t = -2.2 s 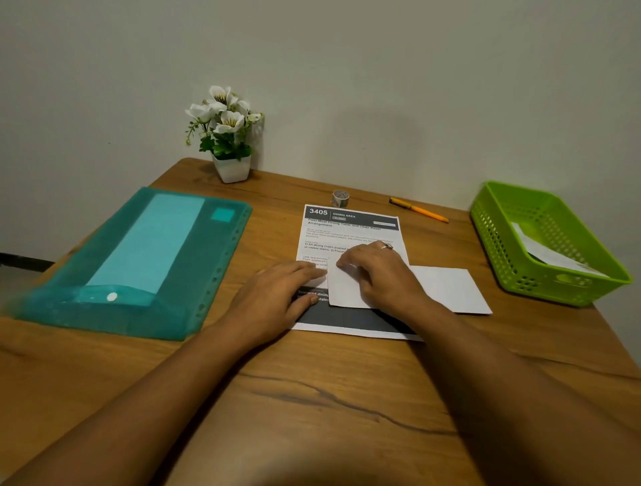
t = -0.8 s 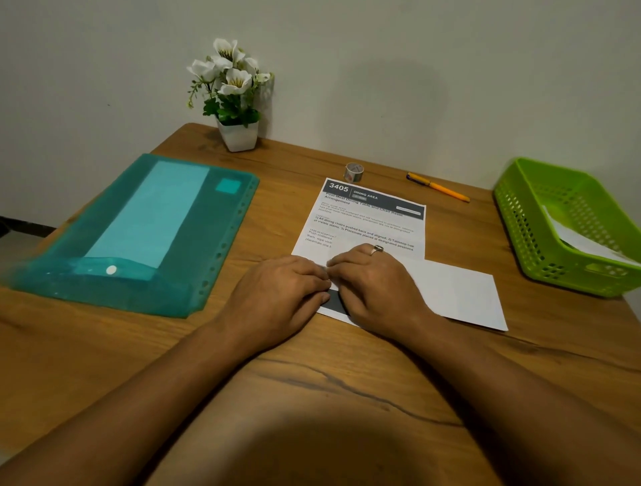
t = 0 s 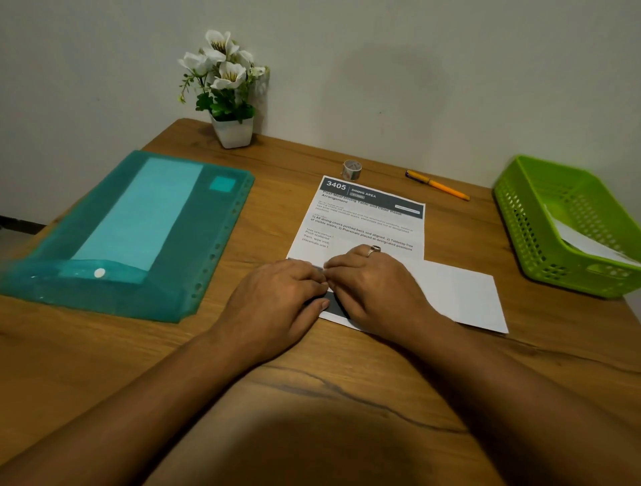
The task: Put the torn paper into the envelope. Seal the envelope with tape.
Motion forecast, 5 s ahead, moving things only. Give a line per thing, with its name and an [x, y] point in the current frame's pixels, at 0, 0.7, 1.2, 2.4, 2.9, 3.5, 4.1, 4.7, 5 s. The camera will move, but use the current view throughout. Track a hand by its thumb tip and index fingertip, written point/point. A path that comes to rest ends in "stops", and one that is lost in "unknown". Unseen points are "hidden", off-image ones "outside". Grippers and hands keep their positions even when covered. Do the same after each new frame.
white envelope: [417, 287] [417, 287] [418, 284] [416, 282] [407, 286] [394, 281] [395, 283] [400, 281] [400, 281]
small tape roll: [352, 169] [352, 169] [352, 169] [352, 169] [352, 169] [352, 169] [352, 171] [377, 242] [378, 248]
left hand: [326, 300]/[328, 289] [323, 298]/[325, 288] [331, 273]/[334, 265] [328, 309]/[324, 285] [326, 325]/[317, 305] [342, 202]/[343, 188] [356, 162]/[346, 162] [382, 241]/[368, 248] [383, 247]/[367, 255]
right hand: [334, 281]/[326, 280] [337, 279]/[326, 275] [344, 252]/[334, 244] [336, 246]/[330, 237] [372, 270]/[385, 235] [365, 263]/[371, 231] [364, 262]/[372, 230] [378, 259]/[384, 251] [380, 262]/[381, 257]

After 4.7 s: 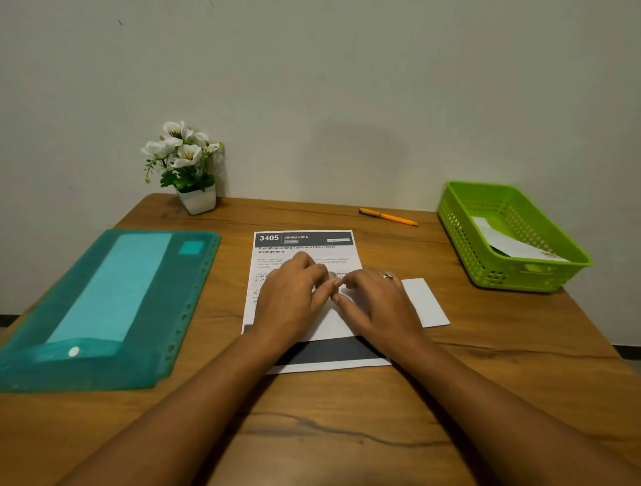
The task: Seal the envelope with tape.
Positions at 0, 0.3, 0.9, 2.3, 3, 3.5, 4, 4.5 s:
small tape roll: [332, 278] [332, 282] [332, 290] [309, 218] stops
small patterned piece of tape: hidden hidden hidden [342, 287] [389, 269] [419, 285] [415, 286] [413, 287]
left hand: [335, 275]/[326, 283] [337, 281]/[326, 291] [333, 297]/[327, 290] [306, 214]/[309, 214] [371, 280]/[371, 267] [381, 297]/[383, 275] stops
right hand: [336, 292]/[341, 284] [335, 295]/[339, 290] [345, 287]/[343, 283] [351, 285]/[352, 286] [394, 272]/[394, 278] [420, 280]/[428, 291] [413, 282]/[423, 293] [418, 287]/[433, 284]

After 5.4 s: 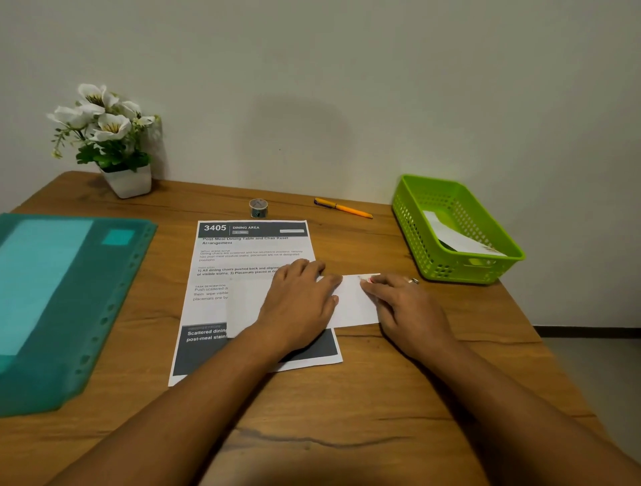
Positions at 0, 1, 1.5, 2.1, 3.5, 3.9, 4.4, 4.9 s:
printed paper sheet: [254, 289] [254, 289] [254, 289] [254, 289] [254, 289] [254, 289] [248, 295] [239, 305]
left hand: [334, 290]/[338, 269] [362, 300]/[362, 277] [364, 298]/[357, 265] [363, 298]/[361, 268] [365, 299]/[362, 267] [367, 300]/[363, 268] [277, 305]/[254, 253] [250, 289]/[251, 278]
right hand: [380, 297]/[363, 280] [378, 292]/[373, 277] [370, 296]/[361, 277] [379, 305]/[369, 286] [375, 301]/[372, 286] [381, 298]/[389, 280] [377, 297]/[387, 279] [378, 304]/[400, 272]

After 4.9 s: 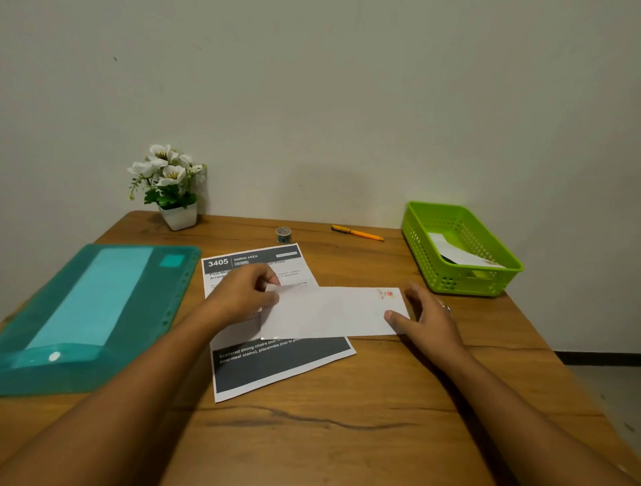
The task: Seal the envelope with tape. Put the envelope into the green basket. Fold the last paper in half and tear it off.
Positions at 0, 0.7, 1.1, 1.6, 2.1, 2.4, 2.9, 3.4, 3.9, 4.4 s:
white envelope: [335, 311] [337, 281] [411, 237] [472, 240] [460, 252] stops
printed paper sheet: [268, 311] [269, 305] [269, 305] [269, 305] [269, 305] [269, 305] [270, 313] [312, 321] [314, 325] [312, 319]
small patterned piece of tape: [387, 294] [398, 274] [477, 256] [511, 262] hidden hidden hidden hidden hidden hidden
left hand: [277, 298]/[278, 288] [267, 275]/[272, 274] [334, 208]/[335, 188] [458, 282]/[455, 252] [453, 287]/[456, 257] [415, 277]/[416, 247] [263, 292]/[246, 269] [296, 298]/[294, 272] [295, 287]/[284, 260] [292, 287]/[291, 248]
right hand: [387, 311]/[407, 284] [404, 295]/[401, 296] [474, 287]/[475, 286] [499, 272]/[500, 271] [479, 267]/[480, 271] [447, 274]/[451, 281] [309, 284]/[311, 289] [296, 316]/[300, 284] [328, 288]/[340, 261] [327, 289]/[357, 247]

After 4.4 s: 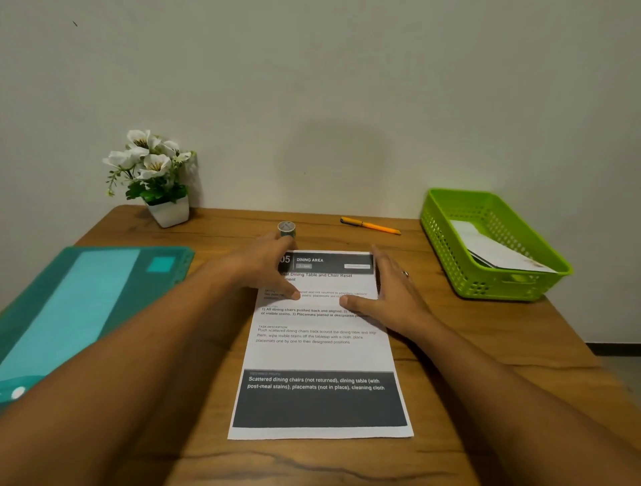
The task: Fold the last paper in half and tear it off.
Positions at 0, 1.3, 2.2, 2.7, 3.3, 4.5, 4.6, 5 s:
printed paper sheet: [322, 331] [320, 335] [323, 351] stops
left hand: [298, 294]/[296, 247] [305, 273]/[303, 274] [296, 305]/[299, 287] [311, 305]/[309, 275] [307, 317]/[283, 271] [307, 324]/[302, 282] [307, 327]/[300, 286] [312, 320]/[307, 275]
right hand: [339, 298]/[372, 245] [319, 275]/[320, 274] [345, 311]/[340, 286] [322, 311]/[329, 279] [345, 310]/[364, 274] [352, 330]/[353, 284] [353, 327]/[350, 279] [333, 328]/[334, 281]

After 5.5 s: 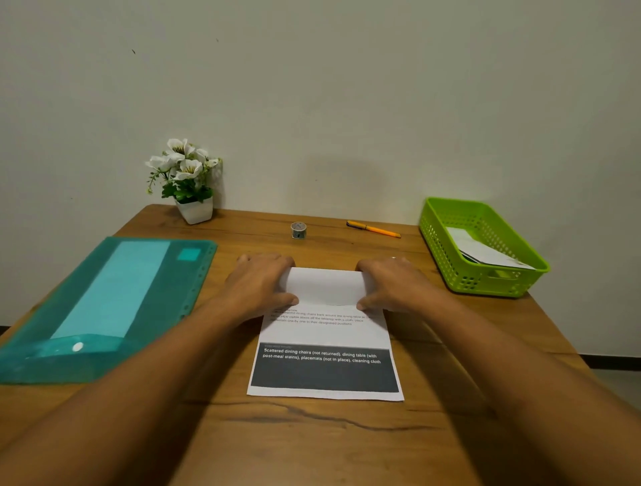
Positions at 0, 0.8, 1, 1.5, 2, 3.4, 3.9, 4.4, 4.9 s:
printed paper sheet: [325, 330] [328, 318] [325, 318] [324, 318] [331, 316] [328, 303] [335, 298] stops
left hand: [303, 296]/[296, 262] [319, 292]/[317, 290] [323, 297]/[323, 286] [319, 297]/[314, 269] [316, 304]/[302, 272] [307, 294]/[307, 261] [312, 294]/[315, 282] [321, 300]/[320, 289] [313, 297]/[303, 267]
right hand: [356, 302]/[359, 276] [335, 302]/[342, 290] [331, 299]/[333, 286] [333, 300]/[342, 275] [357, 301]/[367, 273] [358, 296]/[346, 267] [364, 290]/[354, 284] [339, 302]/[346, 292] [352, 297]/[364, 271]

